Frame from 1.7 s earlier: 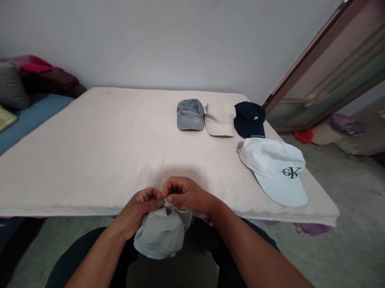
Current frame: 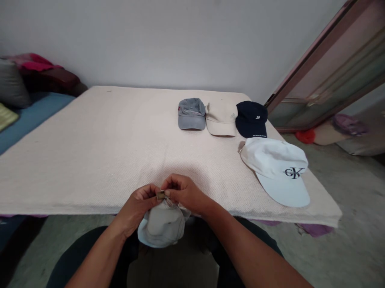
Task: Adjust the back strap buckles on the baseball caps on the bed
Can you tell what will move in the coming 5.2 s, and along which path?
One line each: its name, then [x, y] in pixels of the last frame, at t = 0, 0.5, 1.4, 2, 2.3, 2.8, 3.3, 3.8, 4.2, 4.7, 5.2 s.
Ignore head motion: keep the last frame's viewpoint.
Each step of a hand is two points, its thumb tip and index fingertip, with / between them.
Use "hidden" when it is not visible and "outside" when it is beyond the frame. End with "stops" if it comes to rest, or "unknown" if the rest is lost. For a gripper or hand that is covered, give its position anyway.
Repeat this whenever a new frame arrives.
pale blue baseball cap with polo logo: [162, 223] [162, 224] [166, 222] [170, 223] [174, 226] outside hidden hidden hidden hidden hidden
left hand: [164, 196]/[161, 196] [165, 193]/[161, 192] [168, 193]/[166, 193] [165, 184]/[164, 182] [172, 182]/[174, 184] outside unknown
right hand: [166, 195]/[164, 191] [162, 201]/[158, 193] [172, 193]/[169, 188] [173, 198]/[171, 193] [180, 193]/[182, 190] outside unknown

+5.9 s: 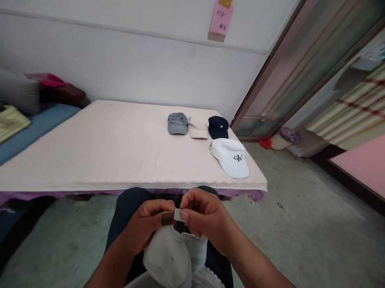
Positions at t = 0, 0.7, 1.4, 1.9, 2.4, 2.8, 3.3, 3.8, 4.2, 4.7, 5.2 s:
pale blue baseball cap with polo logo: [171, 255] [169, 254] [169, 253] [169, 251] [169, 249] [169, 250] [172, 244] [172, 245] [174, 246] stops
left hand: [174, 215]/[175, 220] [172, 215]/[170, 210] [173, 217]/[170, 215] [172, 212]/[168, 210] [174, 210]/[169, 209] [172, 211]/[167, 209] [173, 210]/[169, 208] [172, 212]/[170, 211] [174, 213]/[172, 213] [174, 213]/[173, 213] [176, 212]/[178, 208]
right hand: [178, 212]/[184, 211] [177, 216]/[182, 215] [179, 217]/[181, 215] [176, 212]/[179, 211] [176, 207]/[179, 207] [175, 211]/[178, 209] [175, 215]/[177, 209] [178, 214]/[178, 210] [179, 215]/[179, 209] [178, 211]/[180, 208] [178, 207]/[179, 205]

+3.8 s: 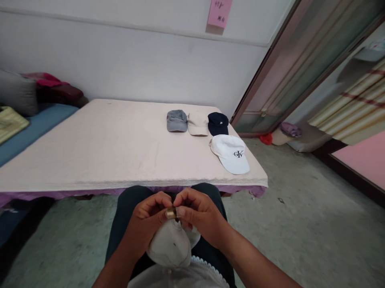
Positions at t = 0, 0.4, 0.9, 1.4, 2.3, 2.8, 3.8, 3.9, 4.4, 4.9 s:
pale blue baseball cap with polo logo: [171, 242] [173, 243] [174, 240] [175, 242] [177, 242] [177, 243] [177, 241] [178, 239] [181, 234] [184, 230]
left hand: [172, 210]/[169, 209] [174, 211]/[172, 210] [174, 211]/[173, 211] [175, 209]/[177, 206] [175, 214]/[174, 210] [175, 211]/[173, 209] [176, 210]/[172, 210] [176, 212]/[174, 211] [174, 208]/[179, 209] [165, 203]/[165, 212]
right hand: [177, 211]/[177, 208] [178, 212]/[178, 207] [177, 208]/[179, 205] [177, 205]/[179, 202] [175, 212]/[178, 207] [180, 210]/[181, 214] [178, 217]/[176, 207] [179, 216]/[177, 208] [183, 216]/[180, 209] [189, 213]/[184, 206]

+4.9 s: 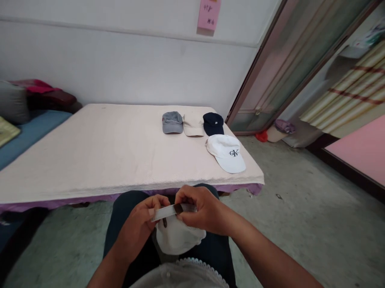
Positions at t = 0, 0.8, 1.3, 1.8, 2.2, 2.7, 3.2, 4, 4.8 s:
pale blue baseball cap with polo logo: [178, 234] [183, 256] [175, 247] [178, 237] [178, 241] [179, 234] [170, 210] [186, 163] [185, 157]
left hand: [159, 208]/[159, 216] [175, 214]/[179, 218] [168, 205]/[175, 218] [174, 203]/[180, 210] [167, 213]/[179, 212] [175, 207]/[179, 209] [163, 179]/[164, 185] [175, 147]/[179, 146] [176, 156]/[173, 153]
right hand: [184, 217]/[178, 209] [189, 214]/[186, 207] [185, 212]/[183, 205] [181, 201]/[180, 197] [178, 202]/[176, 200] [178, 199]/[177, 197] [188, 206]/[182, 202] [204, 134]/[201, 136] [197, 155]/[198, 151]

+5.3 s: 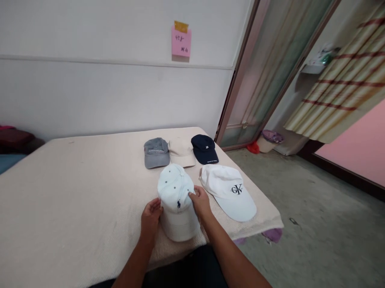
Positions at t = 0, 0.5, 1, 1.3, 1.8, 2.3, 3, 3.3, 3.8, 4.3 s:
left hand: [162, 206]/[159, 199] [153, 214]/[150, 209] [129, 264]/[128, 250] outside/[103, 268] outside/[111, 266] [93, 275]/[86, 246] unknown
right hand: [190, 193]/[191, 188] [196, 203]/[197, 193] [162, 250]/[156, 236] [158, 250]/[153, 235] [147, 249]/[142, 237] [138, 244]/[146, 217] unknown

